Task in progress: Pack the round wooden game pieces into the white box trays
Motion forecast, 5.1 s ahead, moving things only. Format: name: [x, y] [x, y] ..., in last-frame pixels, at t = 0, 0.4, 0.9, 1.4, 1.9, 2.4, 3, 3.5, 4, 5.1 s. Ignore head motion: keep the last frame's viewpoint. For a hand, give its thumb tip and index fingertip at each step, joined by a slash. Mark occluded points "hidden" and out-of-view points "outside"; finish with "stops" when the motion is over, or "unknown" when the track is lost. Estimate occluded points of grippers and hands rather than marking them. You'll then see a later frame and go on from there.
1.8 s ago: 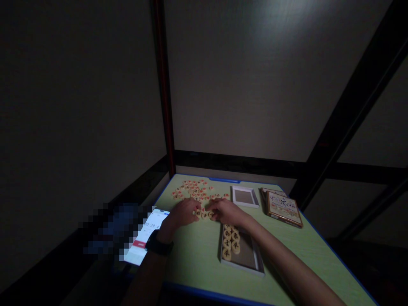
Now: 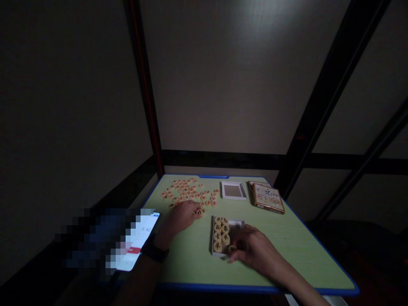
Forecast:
round wooden piece with black character: [232, 249] [231, 251] [229, 250] [229, 250] [227, 250] [227, 250] [225, 248] [225, 248] [225, 248] [222, 251]
round wooden game piece: [198, 212] [197, 212] [199, 208] [203, 209] [204, 209] [206, 213] [214, 225] hidden hidden hidden
left hand: [198, 215]/[199, 214] [198, 215]/[199, 214] [200, 212]/[204, 210] [205, 217]/[207, 208] [209, 218]/[207, 208] [210, 222]/[209, 212] [216, 236]/[216, 223] [222, 246]/[224, 234] [222, 228]/[220, 226] [213, 210]/[208, 226]
right hand: [226, 261]/[234, 250] [229, 269]/[238, 258] [236, 262]/[234, 257] [235, 257]/[230, 255] [234, 255]/[232, 257] [234, 254]/[232, 258] [231, 251]/[231, 248] [232, 246]/[220, 235] [229, 254]/[220, 247] [236, 261]/[225, 220]

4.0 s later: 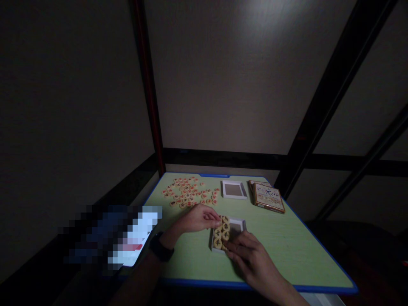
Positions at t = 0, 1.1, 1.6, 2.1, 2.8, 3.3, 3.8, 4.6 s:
round wooden piece with black character: [226, 246] [223, 249] [221, 252] stops
round wooden piece with red character: hidden hidden hidden hidden hidden hidden [210, 190] [220, 192]
left hand: [223, 226]/[221, 224] [214, 208]/[208, 224] [199, 203]/[202, 203] [188, 203]/[193, 201] [193, 203]/[197, 202] [193, 203]/[198, 201] [193, 204]/[198, 202] [219, 189]/[220, 193]
right hand: [230, 252]/[220, 245] [236, 259]/[226, 218] [227, 210]/[217, 207] unknown

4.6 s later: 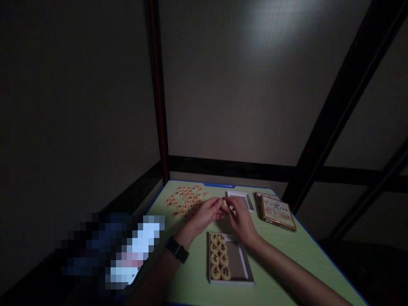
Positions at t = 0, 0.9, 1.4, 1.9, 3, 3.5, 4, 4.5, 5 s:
round wooden piece with red character: [225, 204] [224, 215] [231, 228] [230, 245] [228, 241] stops
round wooden piece with red character: hidden hidden [218, 210] hidden [221, 214] [222, 214] [228, 219] [230, 238] [228, 239]
left hand: [224, 201]/[225, 205] [225, 205]/[221, 216] [222, 203]/[218, 212] unknown
right hand: [226, 208]/[220, 202] [222, 219]/[220, 213] [234, 232]/[227, 233] [233, 248]/[231, 249] [235, 244]/[229, 245] [231, 229]/[229, 227] [227, 224]/[226, 217] [231, 248]/[228, 240] [231, 248]/[227, 238]

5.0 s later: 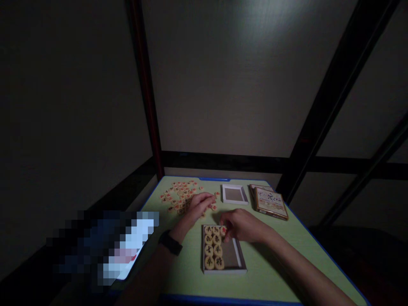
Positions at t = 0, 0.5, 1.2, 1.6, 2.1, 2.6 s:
left hand: [215, 198]/[215, 202] [209, 195]/[209, 201] [204, 199]/[205, 203] [166, 192]/[169, 190] [164, 197]/[171, 194] [164, 198]/[172, 195]
right hand: [226, 239]/[222, 229] [226, 238]/[221, 228] [221, 207]/[230, 212] [230, 211]/[234, 213] [232, 212]/[229, 217] [235, 216]/[233, 220]

